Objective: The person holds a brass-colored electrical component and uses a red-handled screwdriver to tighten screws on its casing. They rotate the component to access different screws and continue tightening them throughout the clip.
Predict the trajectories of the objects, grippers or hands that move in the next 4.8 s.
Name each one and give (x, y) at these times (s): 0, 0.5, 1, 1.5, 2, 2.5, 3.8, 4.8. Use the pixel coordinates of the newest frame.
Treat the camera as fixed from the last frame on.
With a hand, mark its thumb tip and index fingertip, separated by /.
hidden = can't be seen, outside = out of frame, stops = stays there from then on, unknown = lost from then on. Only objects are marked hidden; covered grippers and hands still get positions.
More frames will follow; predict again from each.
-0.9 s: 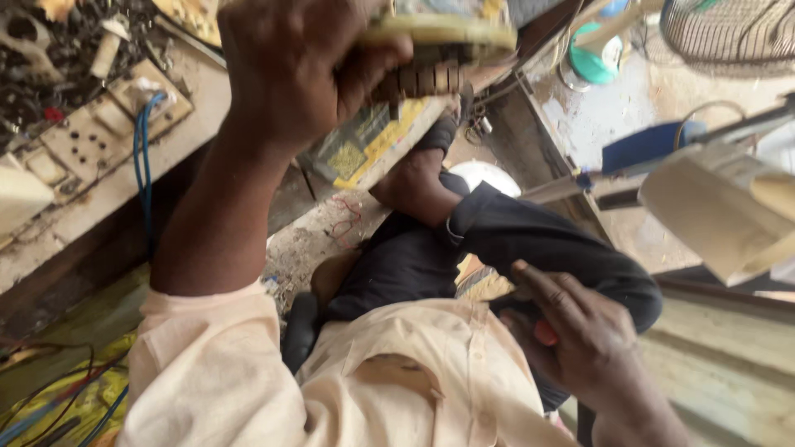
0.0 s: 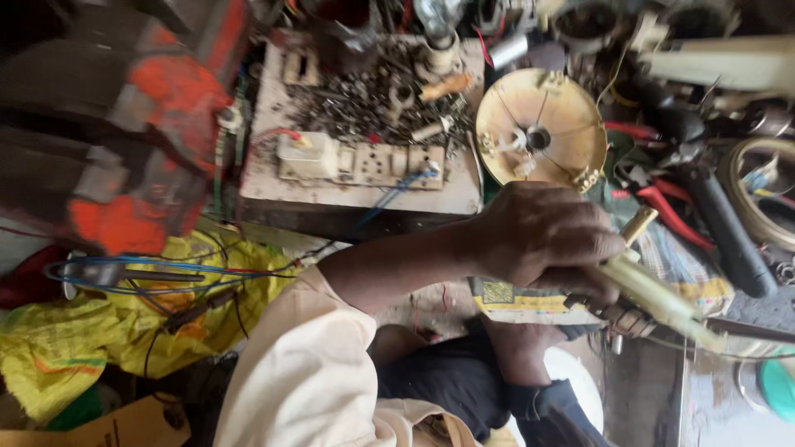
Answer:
brass-colored fan motor housing with copper coils: (648, 296) (680, 268) (677, 290) (613, 303) (626, 308) (634, 311) (693, 271) (648, 219)
red-handled screwdriver: hidden hidden hidden (607, 439) (579, 390) (591, 394) (586, 443) (588, 420)
left hand: (605, 301)/(613, 248) (668, 270)/(646, 232) (652, 292)/(626, 253) (604, 353)/(608, 288) (609, 350)/(618, 286) (614, 346)/(616, 285) (744, 253)/(686, 220) (692, 152)/(677, 142)
right hand: (444, 344)/(443, 291) (457, 368)/(465, 318) outside/(604, 424) (575, 399)/(658, 400) (557, 356)/(621, 350) (559, 370)/(637, 354) (558, 413)/(607, 396) (568, 395)/(599, 378)

